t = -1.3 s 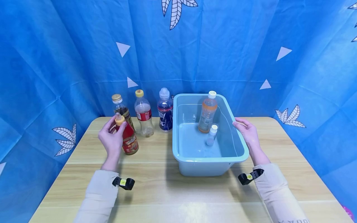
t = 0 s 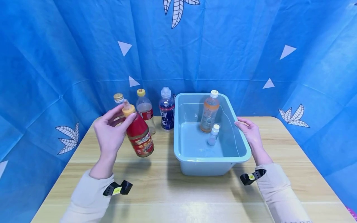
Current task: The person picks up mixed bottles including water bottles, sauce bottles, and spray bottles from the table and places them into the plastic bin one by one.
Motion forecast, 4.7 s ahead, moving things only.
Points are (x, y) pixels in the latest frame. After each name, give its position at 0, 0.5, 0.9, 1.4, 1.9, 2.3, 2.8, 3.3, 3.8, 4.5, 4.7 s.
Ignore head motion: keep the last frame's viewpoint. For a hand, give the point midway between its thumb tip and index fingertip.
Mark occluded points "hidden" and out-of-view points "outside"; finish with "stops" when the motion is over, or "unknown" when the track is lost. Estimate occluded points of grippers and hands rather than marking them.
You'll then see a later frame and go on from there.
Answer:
red ketchup squeeze bottle: (138, 131) (146, 124) (156, 115) (173, 109) (191, 115) (200, 122) (210, 130) (216, 135) (217, 138) (220, 140) (221, 140)
left hand: (125, 107) (137, 97) (148, 85) (167, 78) (188, 85) (200, 95) (212, 107) (220, 115) (221, 119) (224, 123) (225, 124)

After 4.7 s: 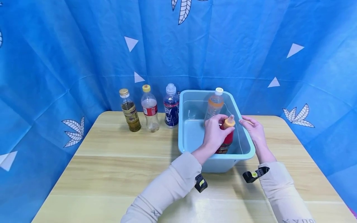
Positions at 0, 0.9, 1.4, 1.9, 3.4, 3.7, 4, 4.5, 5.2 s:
left hand: (230, 122) (232, 128) (232, 129) (233, 130) (212, 122) (201, 117) (189, 114) (167, 112) (149, 103)

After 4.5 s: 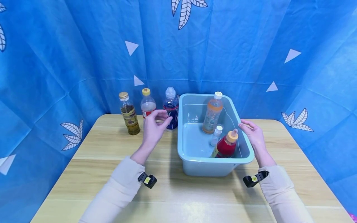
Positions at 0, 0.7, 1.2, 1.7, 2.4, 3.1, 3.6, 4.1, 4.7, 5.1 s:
clear bottle with yellow cap and red label: (148, 108) (148, 108) (148, 108) (148, 108) (151, 112) (151, 112) (151, 114) (152, 114) (160, 110) (166, 107)
left hand: (167, 115) (149, 107) (145, 98) (145, 94) (144, 91) (144, 91) (145, 91) (147, 90) (154, 83) (158, 76)

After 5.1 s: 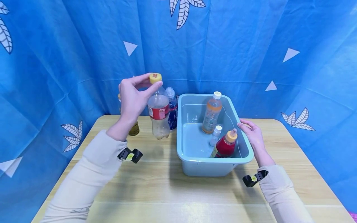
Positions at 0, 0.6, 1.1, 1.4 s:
clear bottle with yellow cap and red label: (159, 109) (166, 97) (176, 90) (183, 87)
left hand: (155, 77) (163, 58) (176, 49) (183, 48)

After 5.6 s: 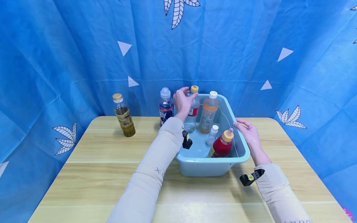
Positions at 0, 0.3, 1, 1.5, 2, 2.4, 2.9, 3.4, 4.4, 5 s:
left hand: (191, 89) (191, 89) (188, 86) (180, 85) (169, 86) (164, 88) (162, 90) (164, 91) (162, 90) (160, 85)

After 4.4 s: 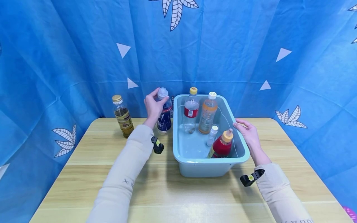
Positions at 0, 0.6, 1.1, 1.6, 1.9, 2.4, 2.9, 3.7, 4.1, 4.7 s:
sports drink bottle with dark blue label: (164, 111) (162, 109) (161, 106) (162, 100) (163, 97) (171, 95) (183, 95) (192, 106) (193, 113) (192, 121)
left hand: (161, 91) (159, 86) (159, 80) (161, 72) (164, 68) (172, 64) (184, 66) (193, 82) (194, 91) (192, 101)

